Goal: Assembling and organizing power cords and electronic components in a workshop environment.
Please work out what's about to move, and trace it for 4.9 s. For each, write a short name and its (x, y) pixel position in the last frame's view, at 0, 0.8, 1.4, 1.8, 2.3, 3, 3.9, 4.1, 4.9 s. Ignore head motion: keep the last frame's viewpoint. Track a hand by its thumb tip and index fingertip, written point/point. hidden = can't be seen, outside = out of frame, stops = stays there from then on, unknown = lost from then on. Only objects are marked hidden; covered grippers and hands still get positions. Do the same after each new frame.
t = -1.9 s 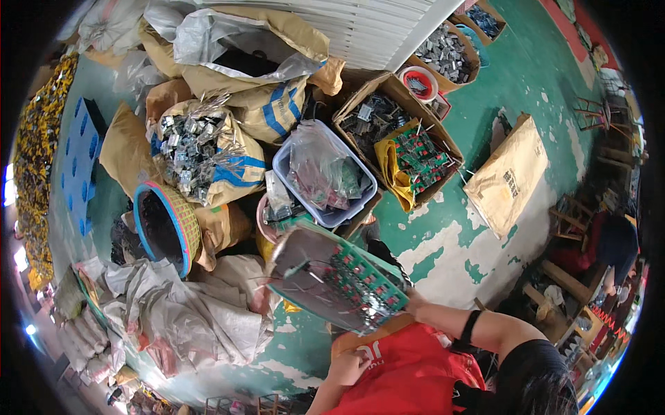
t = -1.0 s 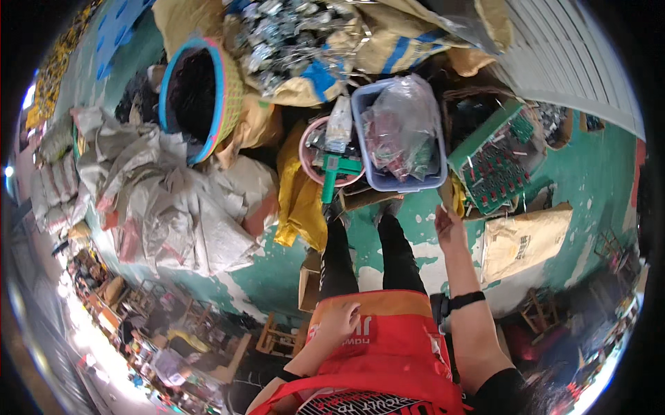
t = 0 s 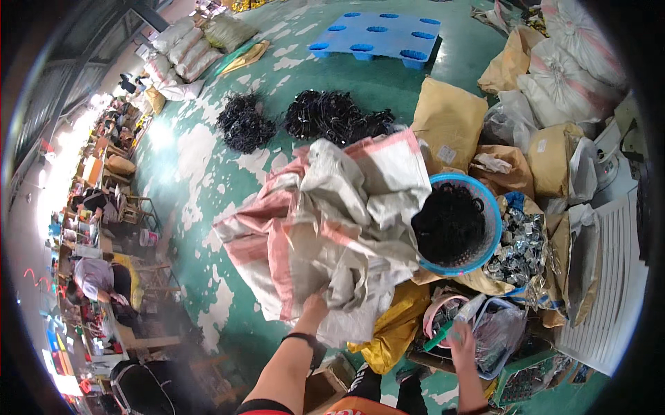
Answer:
white woven sack with pink stripes: (322, 223) (298, 251) (324, 249) (319, 253) (338, 259) (341, 287) stops
nested blue, pink and yellow baskets: (454, 224) (454, 224) (452, 226) (456, 324) (455, 369) outside (419, 376) (421, 376) outside
heap of black rings: (449, 224) (449, 224) (445, 226) (447, 321) (446, 360) (461, 407) (418, 371) (418, 371) outside
left hand: (330, 304)/(327, 285) (319, 315)/(321, 296) (349, 303)/(351, 291) (339, 303)/(338, 294) (340, 318)/(326, 297) outside/(397, 400) (365, 404)/(368, 399) (373, 408)/(375, 401) outside
right hand: (449, 335)/(459, 320) (332, 287)/(344, 270) (444, 273)/(446, 274) (450, 383)/(460, 370) outside/(431, 414) outside outside outside outside

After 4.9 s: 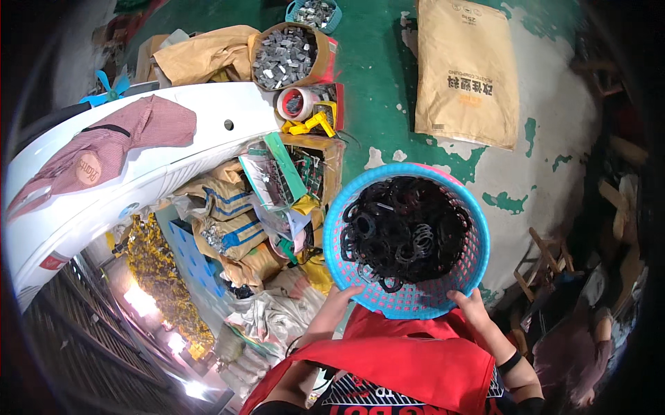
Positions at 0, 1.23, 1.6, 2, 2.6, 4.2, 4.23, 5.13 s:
nested blue, pink and yellow baskets: (406, 241) outside hidden hidden hidden hidden hidden hidden
heap of black rings: (404, 231) outside hidden hidden hidden hidden hidden hidden
left hand: (360, 289)/(361, 274) (243, 66)/(246, 62) outside outside unknown
right hand: (449, 295)/(450, 282) outside/(484, 1) unknown

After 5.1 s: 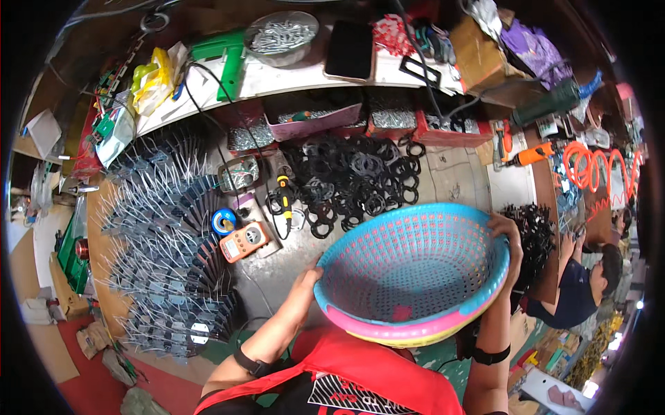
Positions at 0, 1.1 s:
nested blue, pink and yellow baskets: (412, 274) (490, 402)
left hand: (319, 270)/(327, 257) (502, 378)/(512, 370)
right hand: (515, 238)/(495, 236) outside

